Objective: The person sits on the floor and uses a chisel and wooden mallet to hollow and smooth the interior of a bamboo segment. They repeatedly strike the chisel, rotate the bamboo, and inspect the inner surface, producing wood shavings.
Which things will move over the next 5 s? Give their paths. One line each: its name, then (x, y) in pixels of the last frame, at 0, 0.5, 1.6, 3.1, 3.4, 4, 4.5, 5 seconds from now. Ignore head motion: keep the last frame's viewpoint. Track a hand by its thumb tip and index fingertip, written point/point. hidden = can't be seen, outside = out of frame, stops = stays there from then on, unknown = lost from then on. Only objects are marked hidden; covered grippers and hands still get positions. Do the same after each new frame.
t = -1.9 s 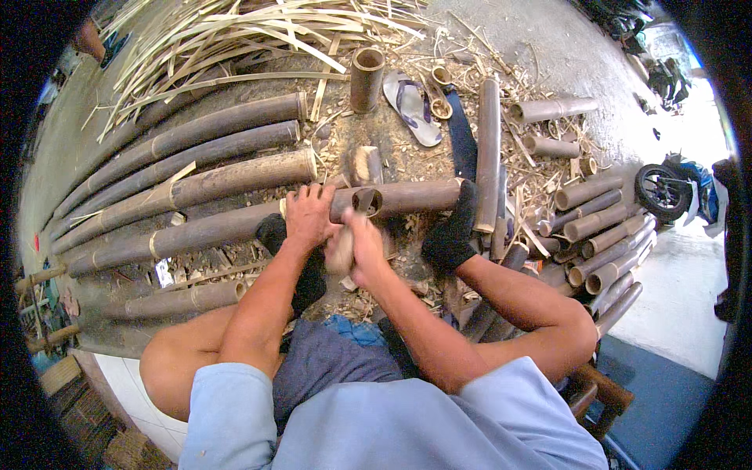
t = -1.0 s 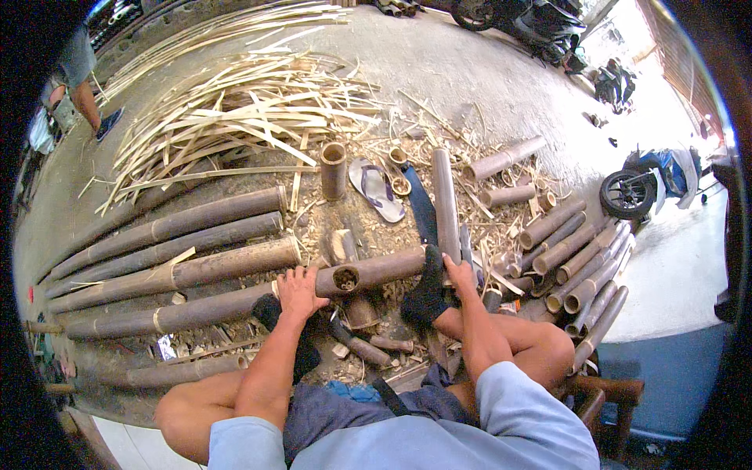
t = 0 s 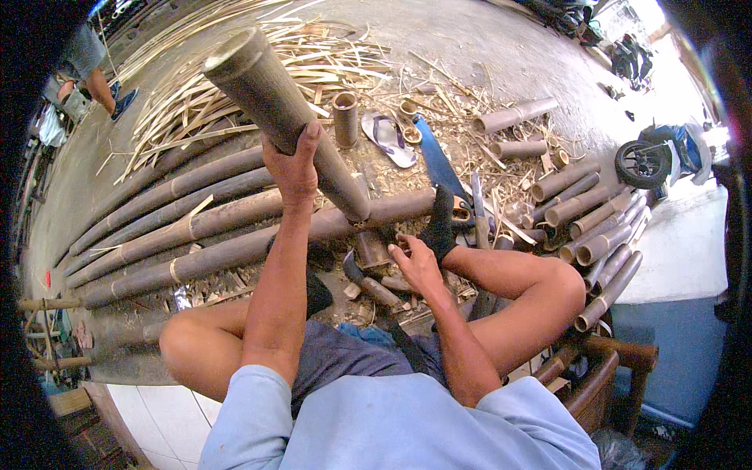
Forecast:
medium bamboo segment with a closed end: (300, 135) (356, 140) (360, 145) (365, 184) (340, 127) (335, 139) (358, 140) (360, 148)
left hand: (315, 123)/(292, 114) (389, 144)/(346, 114) (399, 160)/(356, 127) (336, 107)/(372, 120) (368, 109)/(333, 94) (369, 140)/(330, 117) (389, 159)/(354, 123) (391, 173)/(359, 142)
right hand: (393, 247)/(404, 237) (408, 160)/(413, 149) (372, 64)/(347, 73) (378, 277)/(397, 233) (378, 222)/(401, 184) (400, 217)/(416, 192) (396, 113)/(419, 89) (273, 93)/(309, 68)

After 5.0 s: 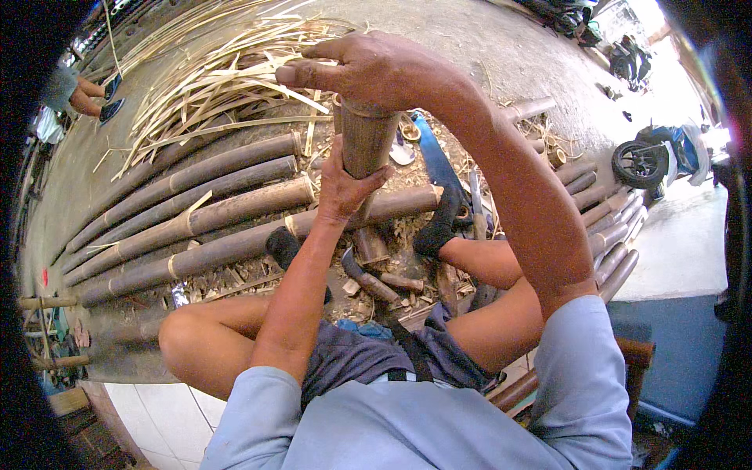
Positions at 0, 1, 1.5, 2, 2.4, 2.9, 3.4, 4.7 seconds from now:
medium bamboo segment with a closed end: (364, 143) (397, 225) (392, 266) (351, 122) (355, 125) (363, 138) (361, 133) (420, 255)
left hand: (392, 170)/(361, 138) (310, 185)/(303, 190) (334, 235)/(315, 210) (322, 237)/(312, 202) (325, 234)/(313, 204) (379, 177)/(350, 141) (391, 155)/(354, 122) (385, 147)/(374, 135)
right hand: (281, 87)/(314, 63) (393, 233)/(395, 201) (404, 326)/(419, 271) (319, 106)/(349, 65) (318, 118)/(350, 68) (344, 101)/(359, 60) (323, 107)/(363, 70) (485, 320)/(480, 275)

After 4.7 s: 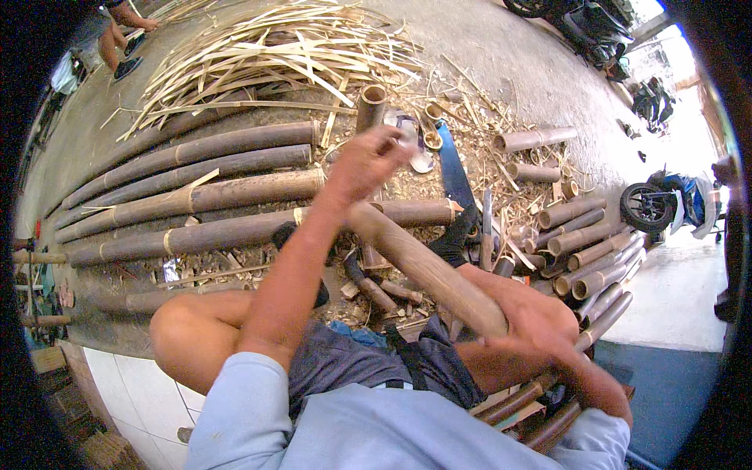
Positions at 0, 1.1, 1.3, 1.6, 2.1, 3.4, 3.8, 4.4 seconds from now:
medium bamboo segment with a closed end: (429, 273) (417, 313) (413, 312) (413, 309) (405, 315) (428, 158) (395, 169) (403, 168)
left hand: (413, 158)/(401, 141) (339, 236)/(321, 207) (339, 236)/(321, 205) (340, 235)/(321, 207) (341, 234)/(323, 201) (368, 225)/(360, 184) (415, 206)/(388, 157) (414, 219)/(397, 166)
right hand: (484, 347)/(485, 301) (444, 405)/(457, 381) (445, 396)/(458, 360) (451, 412)/(459, 356) (437, 410)/(447, 366) (428, 20)/(415, 86) (340, 67)/(414, 77) (580, 68)/(489, 28)

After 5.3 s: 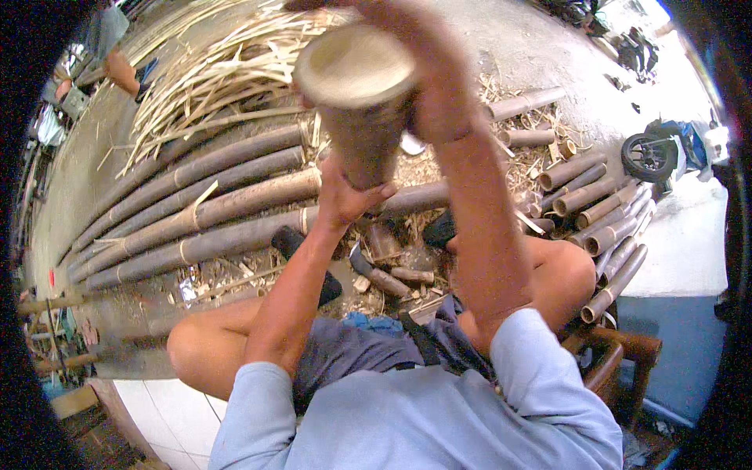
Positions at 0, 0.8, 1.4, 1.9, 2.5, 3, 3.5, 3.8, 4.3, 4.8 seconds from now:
medium bamboo segment with a closed end: (362, 139) (402, 155) (386, 189) (398, 190) (388, 133) (387, 138) (453, 144) (427, 96) (505, 159) (468, 167)
left hand: (397, 187)/(371, 140) (422, 195)/(395, 144) (413, 197)/(375, 159) (414, 197)/(384, 162) (412, 170)/(378, 141) (425, 175)/(385, 142) (488, 174)/(447, 132) (431, 60)/(415, 61) (348, 238)/(344, 204) (353, 223)/(344, 189)
right hand: outside/(333, 12) (475, 6)/(391, 23) (305, 96)/(355, 129) (294, 162)/(350, 100) outside (456, 95)/(423, 58) (432, 121)/(423, 92) (428, 160)/(444, 135) (501, 175)/(523, 180) (379, 276)/(393, 265)

